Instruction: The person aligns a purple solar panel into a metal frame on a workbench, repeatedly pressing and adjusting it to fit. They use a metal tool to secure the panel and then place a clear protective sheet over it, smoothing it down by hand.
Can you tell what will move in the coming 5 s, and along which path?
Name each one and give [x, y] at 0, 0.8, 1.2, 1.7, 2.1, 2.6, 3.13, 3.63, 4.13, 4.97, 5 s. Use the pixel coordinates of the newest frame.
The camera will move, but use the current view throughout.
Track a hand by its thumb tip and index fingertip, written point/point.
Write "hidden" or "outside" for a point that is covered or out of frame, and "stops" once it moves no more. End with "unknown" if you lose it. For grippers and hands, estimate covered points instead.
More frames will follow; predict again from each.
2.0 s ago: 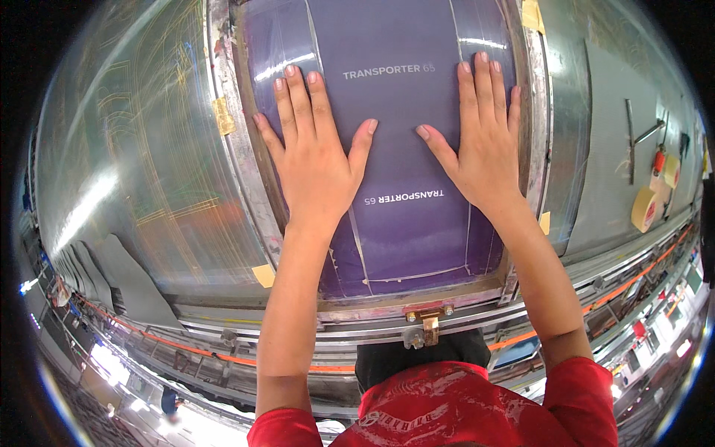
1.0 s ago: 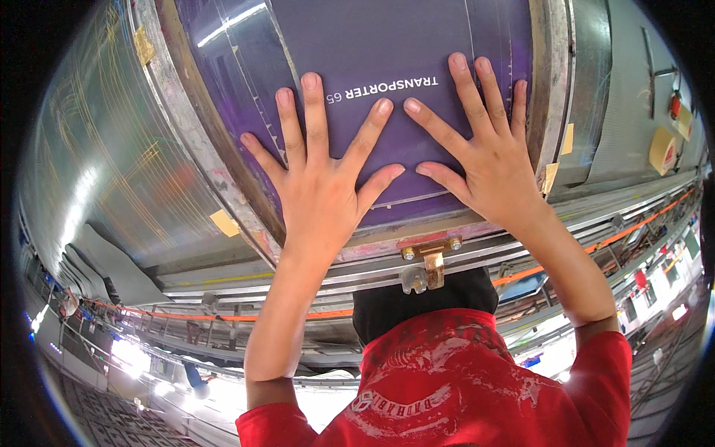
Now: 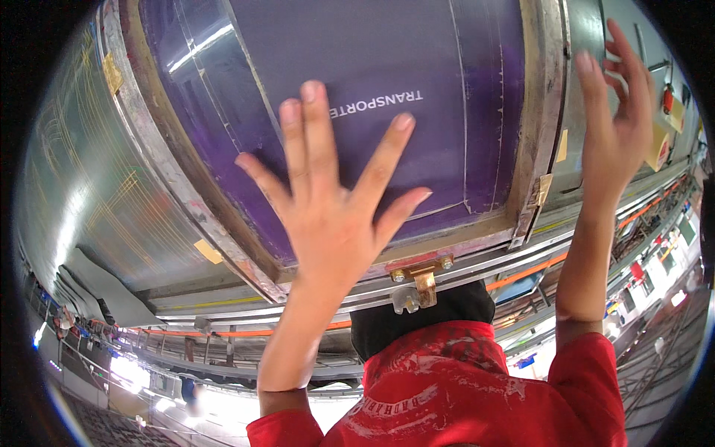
right hand: [561, 71]/[580, 31] [531, 30]/[556, 12] [523, 33]/[573, 7] [400, 170]/[432, 73] [404, 169]/[435, 75] unknown

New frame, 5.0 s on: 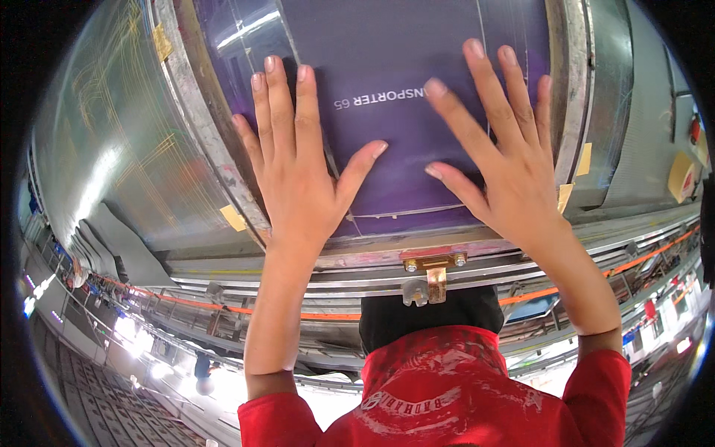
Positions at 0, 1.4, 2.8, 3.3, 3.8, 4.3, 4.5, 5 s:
left hand: [381, 144]/[311, 65] [403, 188]/[383, 113] [368, 176]/[349, 115] [381, 181]/[372, 122] [389, 181]/[376, 121] [334, 192]/[326, 165] [369, 246]/[361, 223] [378, 227]/[337, 184]
right hand: [433, 169]/[435, 86] [436, 179]/[419, 114] [491, 148]/[492, 90] [449, 175]/[435, 118] [438, 185]/[427, 129] [540, 257]/[541, 240] [480, 289]/[484, 275] [472, 251]/[487, 225]

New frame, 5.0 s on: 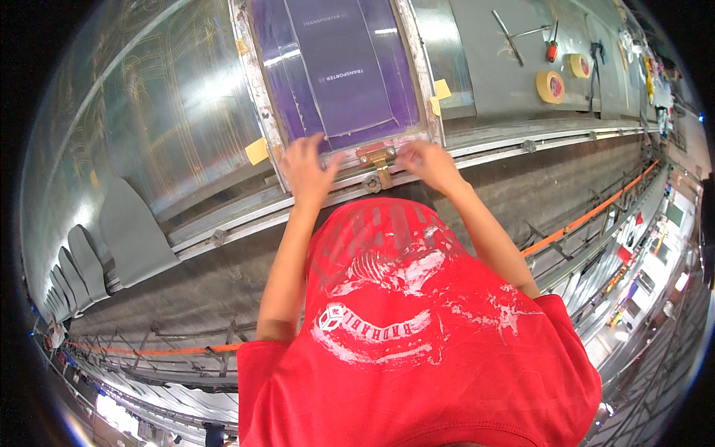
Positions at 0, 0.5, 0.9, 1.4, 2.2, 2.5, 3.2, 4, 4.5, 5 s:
purple screen in metal frame: [334, 48] [328, 64] [336, 52] [312, 36] [282, 52] [286, 68] [283, 69] [276, 43] [340, 33] [330, 49]
left hand: [338, 156]/[313, 132] [291, 133]/[267, 128] [294, 119]/[267, 110] [284, 107]/[258, 114] [226, 136]/[214, 148] [227, 139]/[215, 148] [229, 132]/[219, 145] [215, 129]/[200, 137] [281, 106]/[252, 98] [274, 127]/[246, 120]
right hand: [399, 162]/[405, 150] [418, 92]/[438, 80] [424, 77]/[444, 65] [424, 63]/[443, 49] [378, 81]/[406, 61] [379, 94]/[405, 74] [370, 89]/[393, 71] [370, 78]/[393, 57] [420, 61]/[441, 40] [405, 82]/[423, 60]

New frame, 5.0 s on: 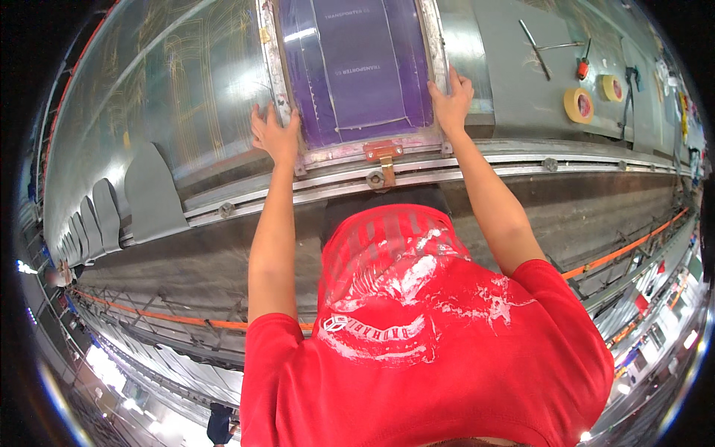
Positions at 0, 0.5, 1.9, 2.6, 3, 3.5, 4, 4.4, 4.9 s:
purple screen in metal frame: [355, 45] [356, 44] [356, 44] [363, 75] stops
left hand: [297, 113]/[271, 103] [325, 111]/[302, 89] [351, 99]/[315, 67] unknown
right hand: [429, 85]/[449, 65] [437, 94]/[457, 74] [393, 89]/[398, 60] [431, 46]/[452, 31] [432, 51]/[450, 34] [383, 104]/[384, 69] [375, 122]/[372, 89] stops

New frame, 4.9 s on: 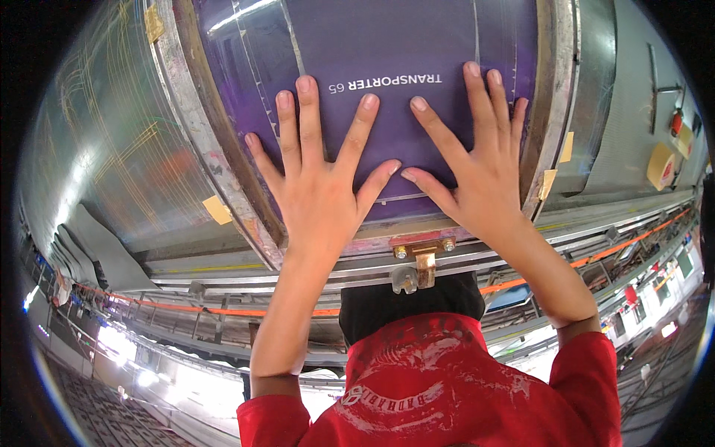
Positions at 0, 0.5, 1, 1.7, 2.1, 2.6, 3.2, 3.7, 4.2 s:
orange-handled screwdriver: [678, 116] [678, 116] [678, 116] [678, 116] [678, 116] [678, 116] [678, 116] [675, 125] [358, 304]
left hand: [389, 163]/[370, 102] [344, 100]/[312, 41] [347, 104]/[303, 39] [345, 104]/[314, 40] unknown
right hand: [413, 169]/[416, 104] [382, 115]/[393, 39] [382, 114]/[394, 34] [386, 104]/[418, 30] [387, 161]/[394, 89] [384, 179]/[371, 116] [667, 116]/[666, 109] [671, 121]/[668, 117] [370, 320]/[375, 296]

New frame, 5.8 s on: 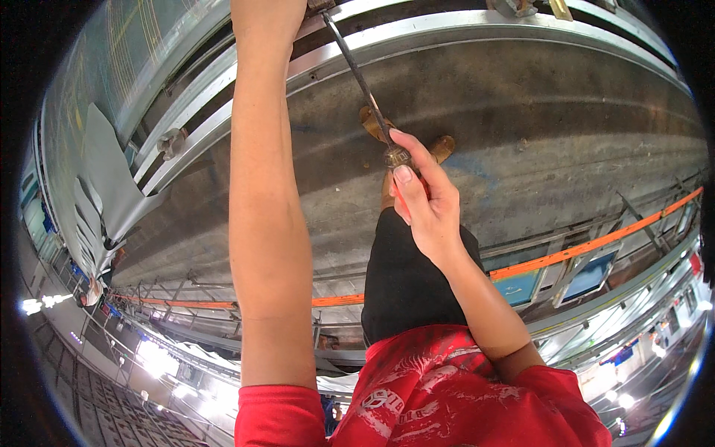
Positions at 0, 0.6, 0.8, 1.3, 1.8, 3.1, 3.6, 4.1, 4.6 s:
right hand: [393, 176]/[393, 140] [415, 157]/[377, 138] [414, 162]/[373, 149] [645, 88]/[648, 71] unknown

